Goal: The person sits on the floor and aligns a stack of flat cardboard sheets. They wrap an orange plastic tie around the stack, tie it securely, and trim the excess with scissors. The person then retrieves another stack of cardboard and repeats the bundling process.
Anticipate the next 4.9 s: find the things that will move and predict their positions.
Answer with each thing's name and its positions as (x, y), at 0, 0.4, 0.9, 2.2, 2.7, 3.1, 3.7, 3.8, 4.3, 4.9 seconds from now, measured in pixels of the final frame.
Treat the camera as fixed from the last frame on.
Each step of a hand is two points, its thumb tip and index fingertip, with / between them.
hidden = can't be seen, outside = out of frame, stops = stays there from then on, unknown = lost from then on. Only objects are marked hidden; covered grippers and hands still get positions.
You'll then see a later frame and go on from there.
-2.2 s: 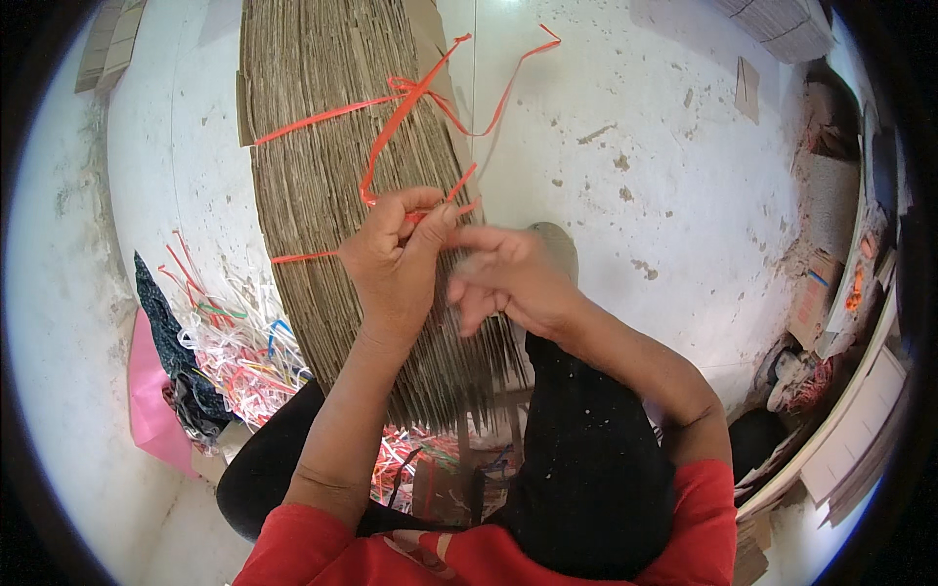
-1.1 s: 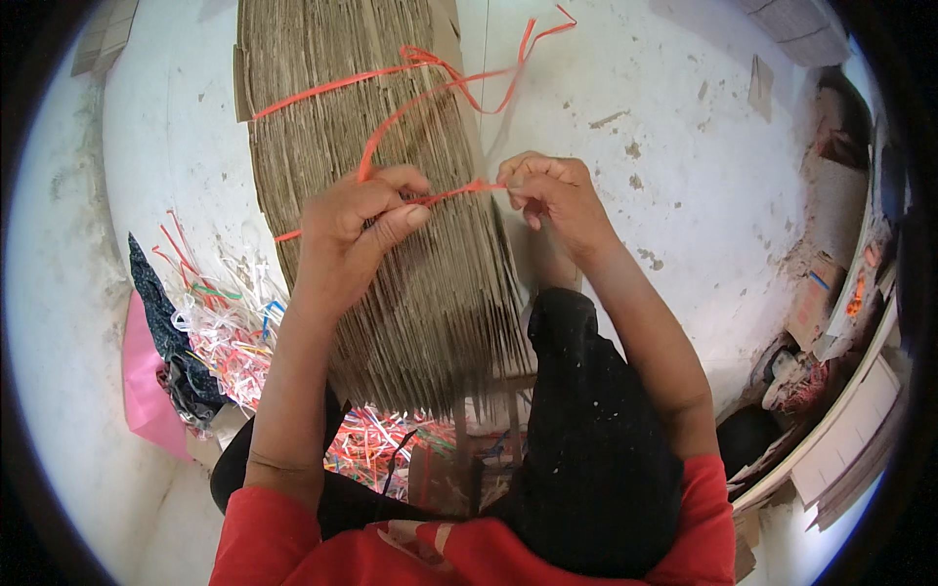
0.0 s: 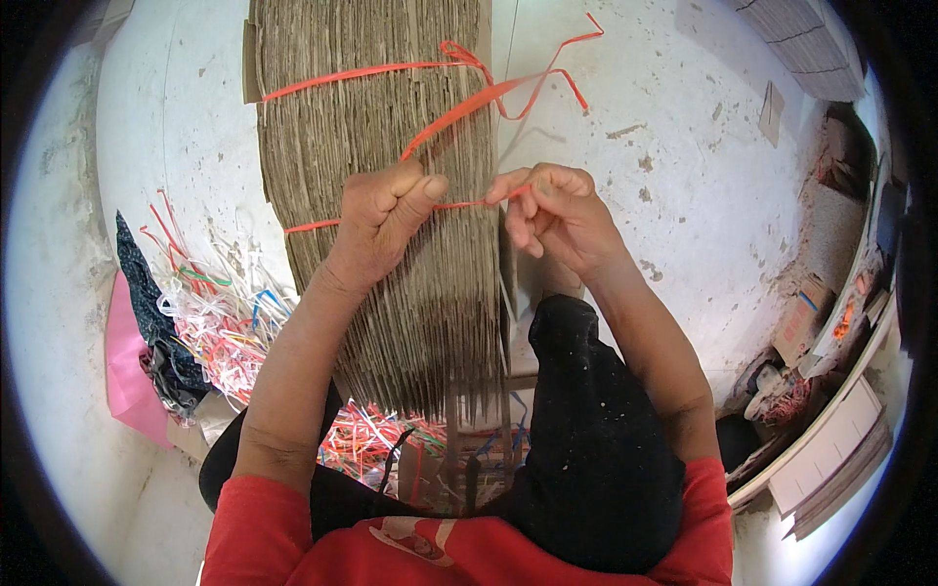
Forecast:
orange plastic tie: (451, 205) (449, 197) (448, 202) (433, 193) (459, 208) (533, 203) (511, 220) (512, 220) (513, 226) (513, 203)
left hand: (432, 179)/(407, 213) (430, 176)/(406, 217) (430, 179)/(406, 217) (403, 166)/(389, 213) (600, 248)/(551, 247) (617, 146)/(588, 127) (472, 220)/(480, 204) (477, 228)/(482, 214) (478, 208)/(487, 182) (474, 200)/(483, 183)
right hand: (540, 176)/(537, 209) (520, 164)/(528, 191) (509, 244)/(508, 190) (510, 158)/(534, 207) (504, 159)/(508, 186) (503, 195)/(488, 198) (505, 211)/(489, 205) (506, 214)/(492, 204) (499, 212)/(499, 205) (494, 206)/(496, 194)

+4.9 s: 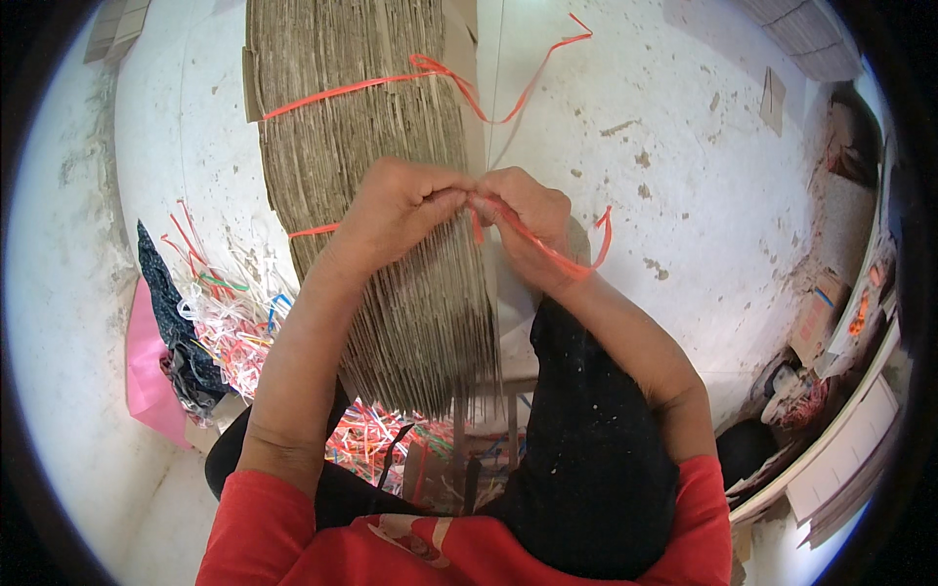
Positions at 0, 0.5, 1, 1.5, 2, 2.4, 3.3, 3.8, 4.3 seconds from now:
orange plastic tie: (472, 198) (470, 201) (473, 202) (465, 200) (465, 200) (465, 200) (416, 181) (487, 209) (493, 215)
black-handled scissors: hidden hidden (666, 422) (666, 422) (654, 411) (652, 353) (705, 319) (571, 259) (531, 235)
left hand: (458, 202)/(467, 185) (442, 202)/(438, 198) (406, 196)/(409, 177) (286, 189)/(275, 175) (264, 213)/(257, 195) (328, 238)/(272, 203) (500, 195)/(496, 190) (594, 136)/(575, 138) (612, 148)/(594, 155)
right hand: (478, 206)/(480, 195) (496, 198)/(505, 200) (574, 190)/(567, 199) (637, 404)/(645, 400) (642, 415)/(648, 413) (648, 372)/(660, 365) (685, 329)/(687, 300) (540, 288)/(558, 253) (505, 265)/(519, 221)

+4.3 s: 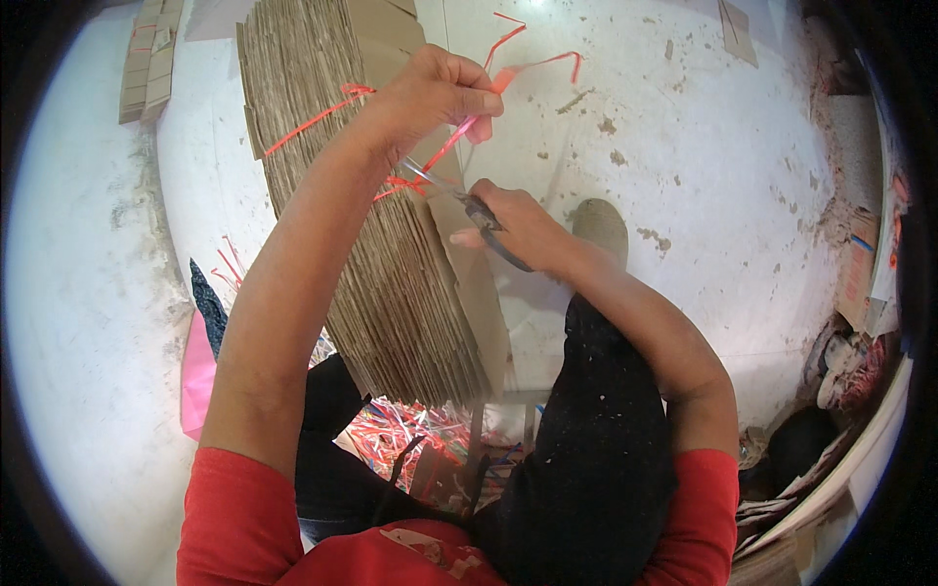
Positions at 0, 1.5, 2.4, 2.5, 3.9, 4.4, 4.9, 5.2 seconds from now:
stack of flat cardboard sheets: (374, 205) (374, 205) (374, 205) (374, 205) (407, 166) (389, 200) (100, 46) hidden
orange plastic tie: (402, 183) (396, 185) (396, 185) (396, 185) (468, 193) (413, 239) hidden hidden
orange plastic tie: (355, 92) (349, 91) (345, 93) (345, 93) (432, 97) (387, 105) hidden hidden
black-handled scissors: (472, 207) (467, 144) (590, 128) (619, 145) (635, 284) stops
left hand: (505, 104)/(498, 117) (463, 42)/(451, 48) (562, 67)/(548, 73) (573, 78)/(559, 85) (288, 215)/(317, 202) (260, 249)/(283, 240) (38, 179)/(56, 162) unknown
right hand: (457, 239)/(477, 202) (450, 178)/(486, 155) (569, 147)/(596, 141) (596, 166)/(620, 160) (531, 105)/(533, 118) (420, 113)/(420, 110) unknown

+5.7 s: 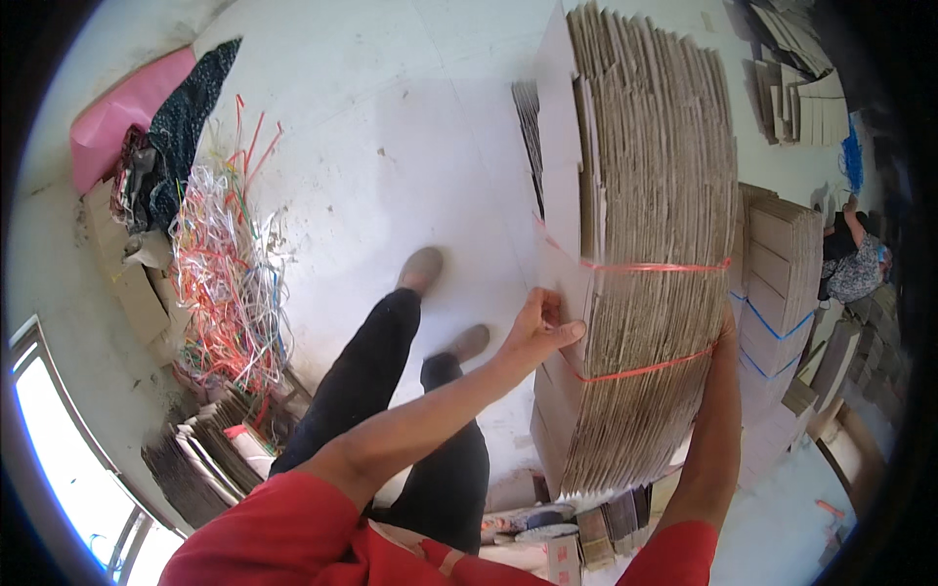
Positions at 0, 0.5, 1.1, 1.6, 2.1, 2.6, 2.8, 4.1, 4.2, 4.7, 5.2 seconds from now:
stack of flat cardboard sheets: (642, 286) (628, 263) (639, 241) (615, 229) stops
orange plastic tie: (677, 362) (673, 312) (683, 311) (667, 288) stops
orange plastic tie: (706, 268) (688, 239) (694, 242) (686, 195) stops
long orange plastic strap: hidden hidden hidden hidden hidden hidden hidden hidden (244, 345) (210, 368) (230, 386)
left hand: (579, 326)/(563, 304) (585, 302)/(568, 282) (605, 297)/(580, 268) (299, 421)/(294, 425) (314, 461)/(320, 465) (243, 430)/(249, 429) (238, 405)/(241, 403) (243, 359)/(238, 347) (248, 362)/(245, 350) (214, 387)/(210, 382) (227, 409)/(226, 406)

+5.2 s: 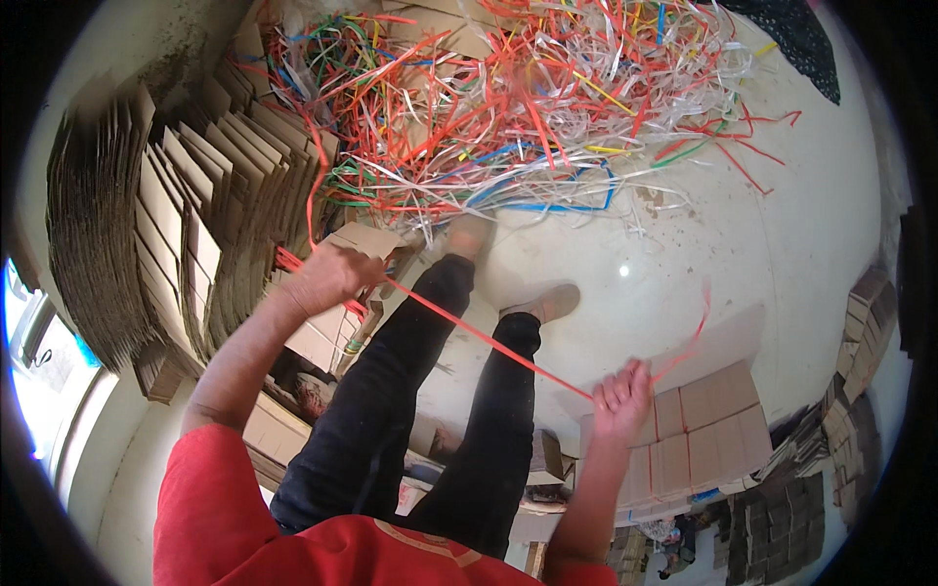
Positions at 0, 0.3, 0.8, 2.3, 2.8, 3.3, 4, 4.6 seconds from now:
long orange plastic strap: (491, 341) (460, 345) (510, 357) (533, 322) (491, 356) (488, 362) (475, 364) (547, 269)
short orange plastic strap: hidden hidden hidden (519, 399) (362, 275) hidden hidden hidden
long orange plastic strap: hidden hidden hidden hidden hidden hidden (424, 251) (467, 516)
left hand: (366, 280)/(371, 274) (338, 191)/(340, 185) (348, 212)/(379, 162) (550, 466)/(575, 460) (452, 321)/(470, 309) (438, 120)/(434, 88) (480, 349)/(491, 332) (435, 544)/(454, 561)
right hand: (650, 363)/(633, 372) (672, 486)/(662, 491) (617, 467)/(606, 471) (568, 385)/(549, 370) (562, 399)/(542, 379) (544, 396)/(524, 385) (552, 399)/(530, 382) (554, 270)/(564, 232)

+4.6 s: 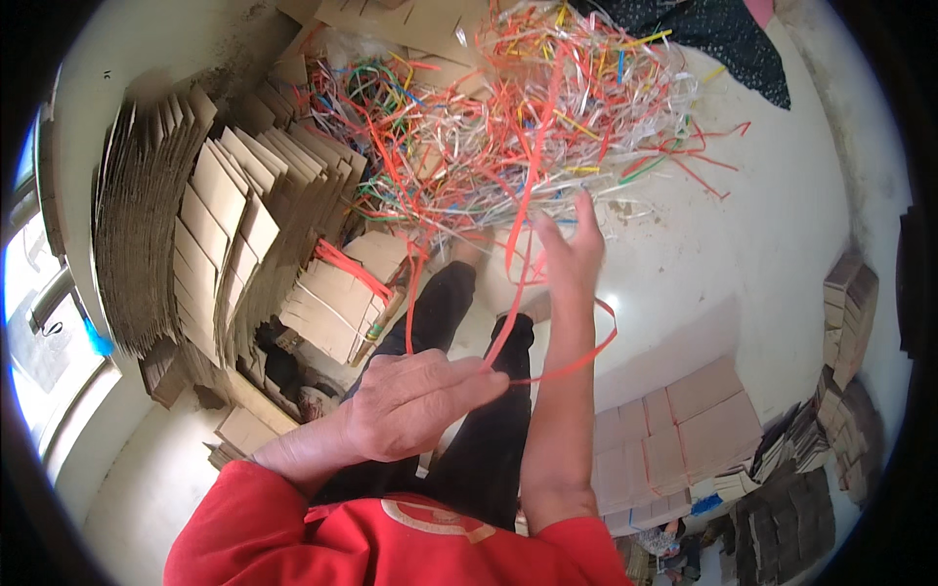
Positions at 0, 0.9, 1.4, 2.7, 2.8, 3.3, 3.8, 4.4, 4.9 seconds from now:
long orange plastic strap: (498, 344) (520, 394) (458, 399) (575, 437) (591, 410) (644, 436) (562, 393) (513, 374) (567, 437)
left hand: (475, 391)/(493, 378) (363, 353)/(381, 338) (252, 231)/(256, 210) (336, 340)/(352, 331) (273, 284)/(286, 276) (346, 377)/(340, 336) (255, 333)/(249, 332) (217, 142)/(223, 139) (539, 459)/(558, 425)
right hand: (536, 223)/(541, 208) (685, 387)/(668, 391) (713, 473)/(717, 471) (711, 452)/(702, 450) (719, 465)/(712, 461) (703, 497)/(698, 493) (686, 490)/(680, 486) (612, 473)/(608, 468) (537, 450)/(532, 439)

